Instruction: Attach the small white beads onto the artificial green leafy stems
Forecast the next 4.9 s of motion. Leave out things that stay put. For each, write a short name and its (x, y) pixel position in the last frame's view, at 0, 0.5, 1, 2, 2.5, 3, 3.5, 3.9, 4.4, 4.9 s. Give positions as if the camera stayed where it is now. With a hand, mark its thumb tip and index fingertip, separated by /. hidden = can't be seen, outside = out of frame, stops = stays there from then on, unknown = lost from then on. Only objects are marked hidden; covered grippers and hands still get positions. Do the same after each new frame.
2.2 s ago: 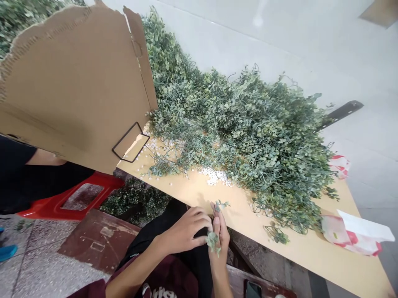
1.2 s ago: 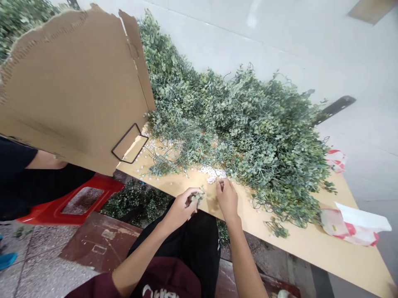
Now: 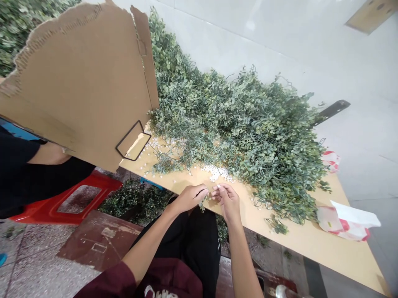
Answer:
green leafy sprig: (203, 203) (202, 202) (203, 203) (205, 202) (204, 202) (205, 202) (204, 201) (205, 202) (200, 185) (201, 187)
small white bead: (218, 187) (219, 186) (218, 187) (211, 190) (211, 189) (211, 190) (209, 189) (210, 189) hidden hidden
left hand: (207, 191)/(205, 198) (208, 191)/(205, 198) (208, 191)/(205, 198) (208, 192)/(206, 199) (208, 191)/(206, 198) (208, 191)/(206, 199) (208, 190)/(206, 198) (208, 191)/(206, 198) (207, 188)/(205, 184) (207, 189)/(208, 190)
right hand: (220, 188)/(219, 186) (220, 188)/(220, 183) (218, 188)/(219, 186) (213, 189)/(211, 190) (213, 188)/(212, 190) (213, 189)/(213, 192) (211, 190)/(211, 192) (211, 189)/(211, 191) (213, 181)/(213, 182) (217, 186)/(216, 183)

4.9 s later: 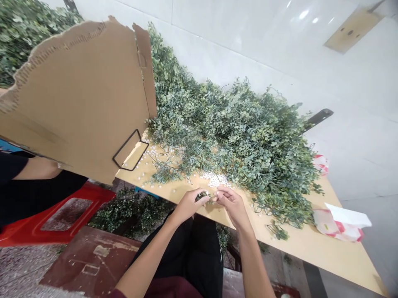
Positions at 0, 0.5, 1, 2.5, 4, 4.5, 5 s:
green leafy sprig: (202, 196) (202, 199) (204, 201) (203, 201) (209, 210) (206, 207) (203, 205)
small white bead: (217, 192) (214, 199) (212, 199) (211, 198) hidden hidden hidden
left hand: (208, 198)/(209, 198) (208, 198)/(208, 203) (208, 199)/(209, 204) (207, 198)/(208, 201) (214, 214)/(214, 211) (212, 208)/(214, 205) (212, 205)/(210, 209)
right hand: (218, 194)/(217, 191) (216, 199)/(214, 203) (214, 200)/(212, 201) (213, 199)/(212, 198) (233, 191)/(230, 190) (224, 204)/(222, 202) (217, 206)/(215, 207)

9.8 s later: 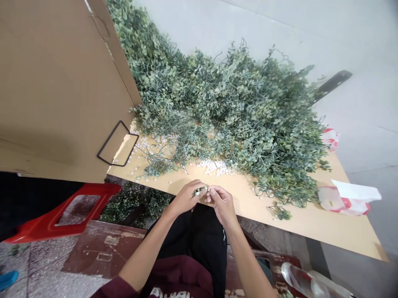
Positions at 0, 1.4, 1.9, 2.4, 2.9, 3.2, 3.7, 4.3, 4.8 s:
green leafy sprig: (200, 191) (198, 192) (162, 211) (158, 216) hidden hidden hidden hidden hidden
green leafy sprig: hidden hidden hidden (282, 144) (211, 251) (222, 272) (190, 216) (195, 207) (204, 209)
left hand: (207, 190)/(208, 195) (205, 191)/(207, 194) (168, 210)/(167, 203) (163, 212)/(165, 205) (209, 242)/(218, 234) (199, 229)/(206, 232) (195, 200)/(194, 201) (200, 183)/(202, 190) (211, 187)/(207, 195)
right hand: (212, 191)/(209, 190) (207, 194)/(205, 192) (252, 158)/(249, 151) (301, 136)/(292, 138) (202, 238)/(207, 244) (206, 252)/(208, 260) (212, 178)/(211, 179) (206, 172)/(205, 174) (226, 182)/(226, 183)

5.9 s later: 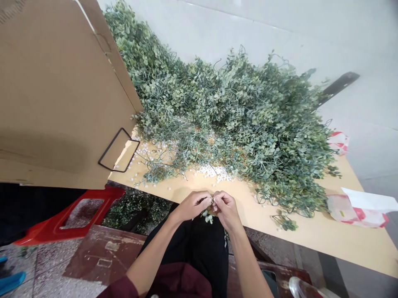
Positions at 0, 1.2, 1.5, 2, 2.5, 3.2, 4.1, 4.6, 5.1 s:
green leafy sprig: (208, 214) (207, 217) (207, 217) (209, 216) (208, 216) (208, 194) (207, 199) (206, 201) (206, 204)
left hand: (212, 199)/(208, 208) (212, 200)/(208, 209) (211, 201)/(208, 209) (212, 199)/(211, 208) (212, 199)/(209, 208) (215, 202)/(211, 195) (213, 200)/(216, 198) (214, 202)/(216, 204) (214, 205)/(215, 210)
right hand: (216, 197)/(216, 203) (214, 199)/(216, 205) (213, 198)/(215, 204) (215, 197)/(214, 200) (217, 200)/(211, 203) (225, 181)/(226, 183) (224, 197)/(222, 194) (222, 199)/(221, 201) (219, 202)/(219, 205)

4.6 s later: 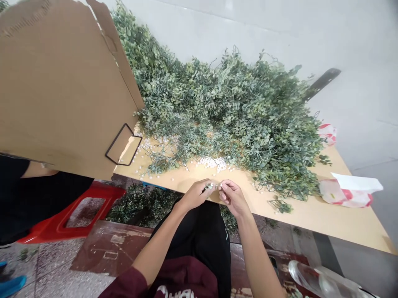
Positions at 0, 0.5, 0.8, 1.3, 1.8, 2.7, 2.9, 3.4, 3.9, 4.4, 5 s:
green leafy sprig: (208, 188) (208, 190) (208, 191) (209, 192) (208, 192) (208, 187) (207, 188) (203, 180) (212, 183) (201, 178) (205, 183)
small white bead: hidden hidden hidden hidden hidden hidden hidden hidden (229, 175) (229, 175) (219, 179)
left hand: (215, 187)/(217, 190) (216, 190)/(216, 195) (215, 190)/(215, 196) (215, 191)/(216, 195) (213, 191)/(215, 195) (214, 186)/(215, 191) (213, 186)/(215, 190) (209, 181)/(208, 178) (215, 184)/(214, 185) (210, 177)/(207, 178) (213, 184)/(212, 184)
right hand: (222, 185)/(222, 187) (220, 187)/(220, 191) (219, 189)/(219, 192) (220, 189)/(219, 191) (218, 189)/(217, 192) (218, 185)/(218, 186) (215, 185)/(214, 187) (215, 174)/(213, 174) (230, 174)/(231, 177) (230, 174)/(230, 174) (221, 179)/(220, 181)

